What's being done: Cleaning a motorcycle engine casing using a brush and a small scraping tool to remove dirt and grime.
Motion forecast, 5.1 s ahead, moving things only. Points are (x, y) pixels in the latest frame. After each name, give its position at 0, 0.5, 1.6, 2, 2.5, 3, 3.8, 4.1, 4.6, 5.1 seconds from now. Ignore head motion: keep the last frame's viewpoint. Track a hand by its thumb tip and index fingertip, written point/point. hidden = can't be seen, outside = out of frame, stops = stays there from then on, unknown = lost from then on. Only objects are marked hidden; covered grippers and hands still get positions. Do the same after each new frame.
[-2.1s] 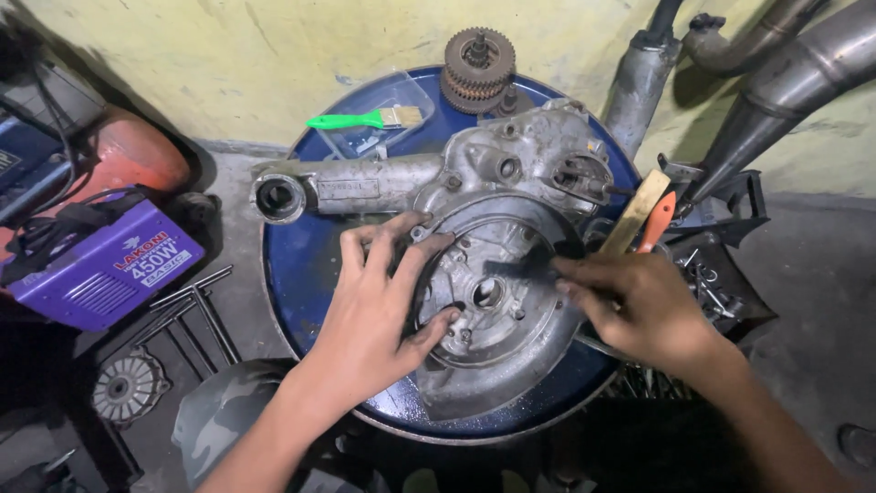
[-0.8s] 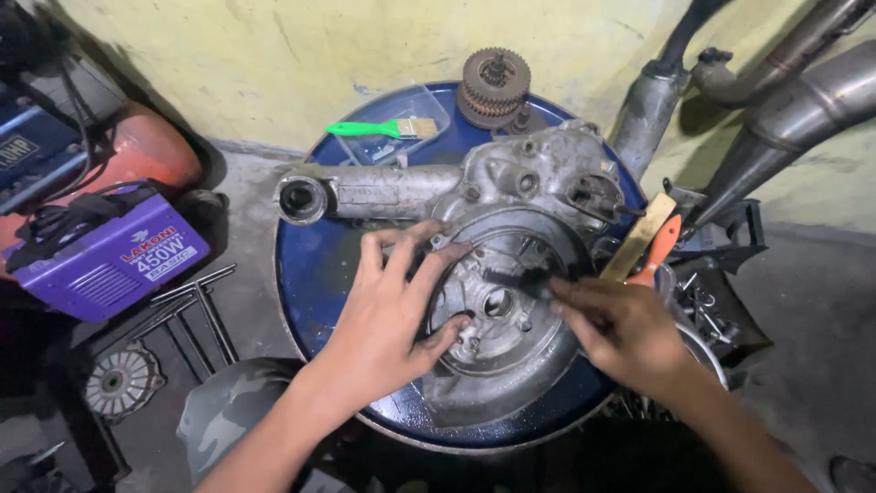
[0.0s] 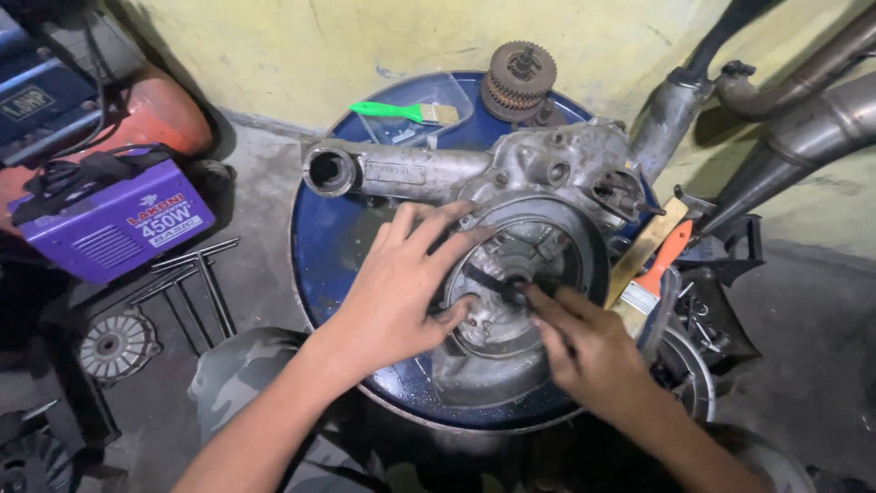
small black cleaning brush: (528, 300) (532, 301) (599, 349) (526, 377) (539, 280) (523, 303) (515, 315) (535, 302) (541, 296) (531, 290)
left hand: (466, 300)/(488, 229) (455, 292)/(480, 222) (449, 299)/(474, 233) (452, 302)/(477, 236) (456, 292)/(477, 233) (454, 291)/(476, 231) (449, 303)/(481, 232) (439, 307)/(484, 231) stops
right hand: (541, 320)/(521, 286) (550, 341)/(526, 289) (634, 380)/(628, 368) (521, 394)/(498, 379) (562, 308)/(544, 273) (539, 336)/(516, 294) (524, 341)/(508, 303) (547, 329)/(532, 293) (563, 324)/(540, 282) (555, 316)/(530, 279)

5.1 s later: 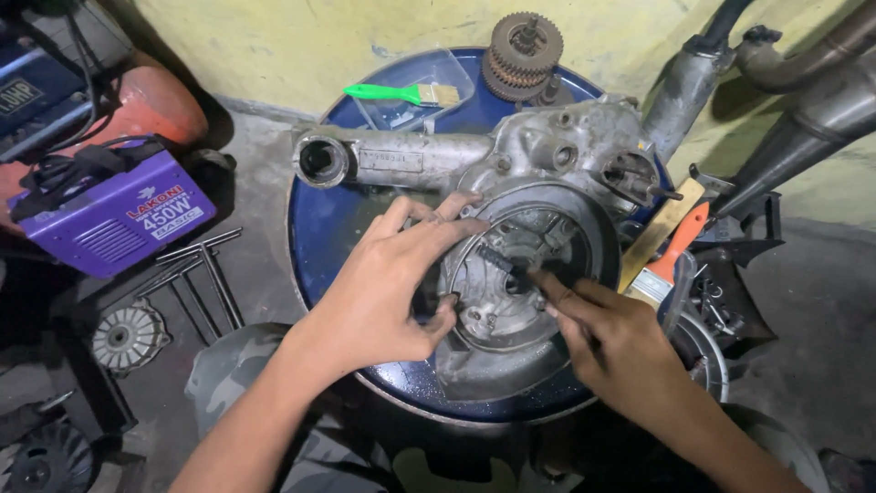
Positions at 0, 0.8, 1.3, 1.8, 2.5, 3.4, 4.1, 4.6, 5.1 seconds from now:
small black cleaning brush: (535, 285) (531, 282) (527, 283) (558, 308) (612, 348) (608, 260) (554, 257) (604, 244) (602, 241)
left hand: (438, 304)/(480, 228) (444, 300)/(482, 230) (462, 293)/(482, 230) (452, 288)/(479, 229) (458, 285)/(480, 229) (480, 305)/(502, 211) (485, 271)/(497, 199) stops
right hand: (560, 312)/(534, 274) (562, 313)/(527, 266) (550, 316)/(524, 272) (584, 335)/(549, 297) (639, 382)/(593, 351) (616, 282)/(601, 263) (570, 289)/(537, 264) (595, 261)/(576, 251) (596, 259)/(591, 245)

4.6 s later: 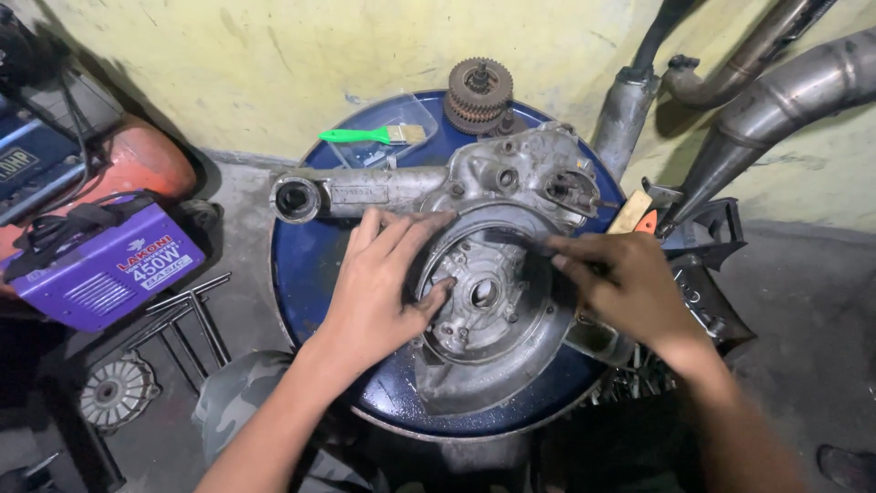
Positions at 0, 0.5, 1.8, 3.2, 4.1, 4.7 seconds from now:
small black cleaning brush: (552, 252) (550, 250) (519, 254) (526, 283) (530, 279) (519, 279)
left hand: (445, 288)/(448, 222) (446, 290)/(451, 222) (441, 296)/(449, 221) (436, 303)/(455, 248) (437, 308)/(452, 224) (436, 302)/(448, 218)
right hand: (545, 268)/(529, 261) (547, 267)/(541, 254) (518, 262)/(514, 258) (531, 290)/(515, 279) (539, 294)/(524, 281) (541, 287)/(523, 277)

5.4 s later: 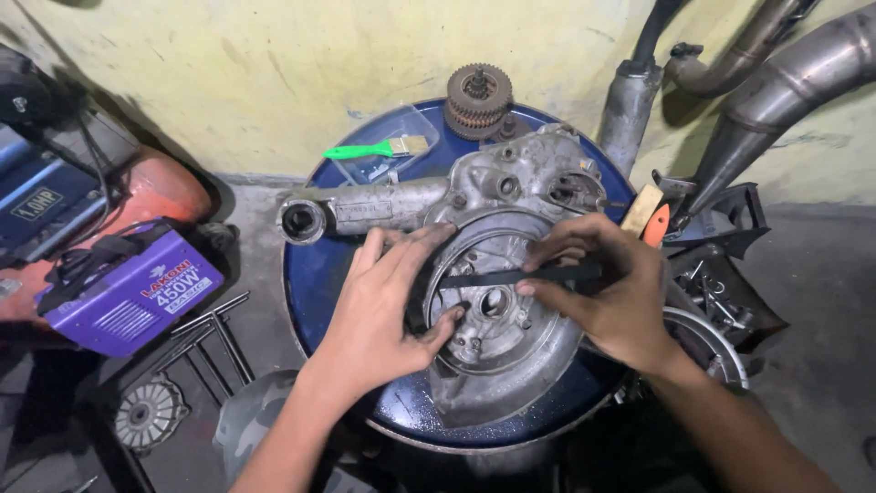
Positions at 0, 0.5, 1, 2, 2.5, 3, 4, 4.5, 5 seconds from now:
small black cleaning brush: (521, 277) (519, 257) (517, 263) (526, 246) (516, 257) (503, 293) (535, 288) (532, 297) (584, 271)
left hand: (448, 318)/(451, 233) (447, 317)/(450, 233) (447, 318)/(446, 235) (442, 320)/(443, 234) (437, 317)/(445, 234) (432, 289)/(440, 235) (450, 233)/(450, 237) (444, 243)/(444, 230) (446, 234)/(448, 226)
right hand: (515, 285)/(539, 246) (536, 242)/(515, 237) (529, 246)/(503, 246) (532, 235)/(524, 229) (522, 240)/(513, 236) (509, 284)/(502, 284) (536, 280)/(532, 274) (536, 295)/(531, 287) (601, 265)/(597, 266)

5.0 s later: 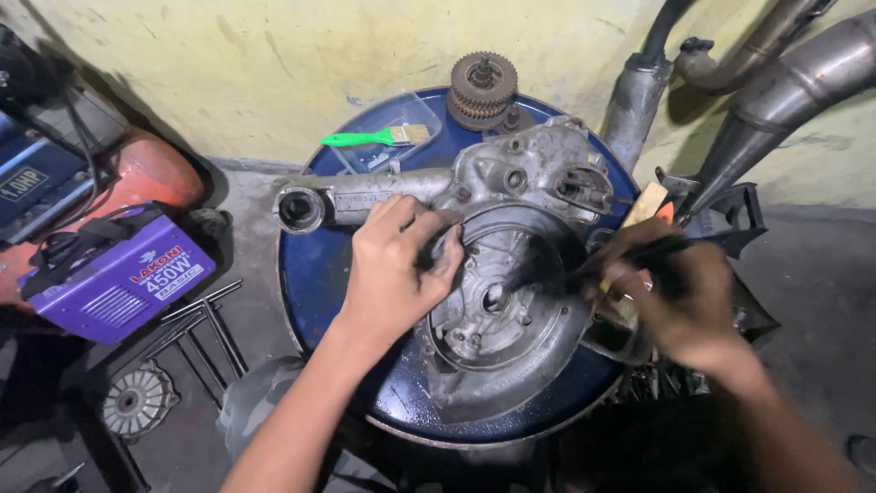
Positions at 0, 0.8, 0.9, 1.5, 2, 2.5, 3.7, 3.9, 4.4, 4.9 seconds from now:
small black cleaning brush: (591, 270) (630, 269) (629, 271) (610, 277) (594, 284) (592, 284) (527, 288) (524, 291) (515, 287) (560, 342)
left hand: (450, 228)/(453, 220) (459, 230)/(459, 214) (457, 231)/(459, 213) (443, 211)/(450, 212) (453, 225)/(451, 219) (455, 241)/(454, 219) (427, 255)/(436, 218) (430, 255)/(436, 214) (429, 251)/(437, 218) (443, 244)/(452, 221)
right hand: (610, 264)/(606, 264) (647, 258)/(649, 251) (644, 261)/(645, 253) (618, 268)/(614, 267) (598, 278)/(600, 275) (595, 279)/(596, 278) (532, 307)/(533, 303) (523, 303)/(528, 296) (534, 318)/(527, 313) (562, 352)/(548, 347)

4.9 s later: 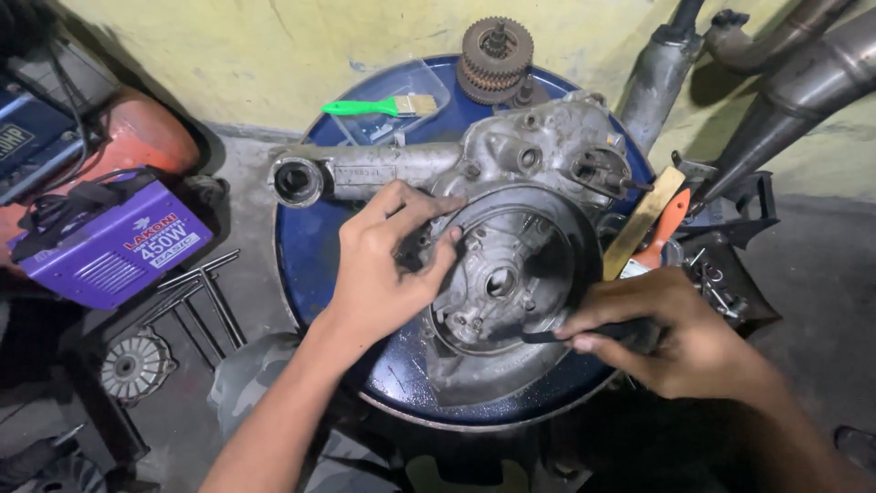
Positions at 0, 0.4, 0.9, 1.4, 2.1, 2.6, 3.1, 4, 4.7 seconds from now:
small black cleaning brush: (568, 334) (587, 308) (649, 295) (537, 375) (566, 242) (527, 282) (526, 292) (527, 309) (518, 306)
left hand: (450, 225)/(460, 201) (449, 229)/(459, 202) (448, 232)/(461, 205) (429, 226)/(457, 211) (439, 244)/(442, 217) (437, 241)/(445, 210) (433, 244)/(447, 213) (432, 250)/(447, 214) (436, 247)/(441, 223)
right hand: (569, 344)/(555, 338) (602, 311)/(580, 305) (663, 319)/(638, 315) (549, 393)/(554, 378) (581, 254)/(567, 241) (548, 295)/(525, 283) (539, 299)/(526, 293) (538, 312)/(536, 322) (528, 317)/(522, 312)

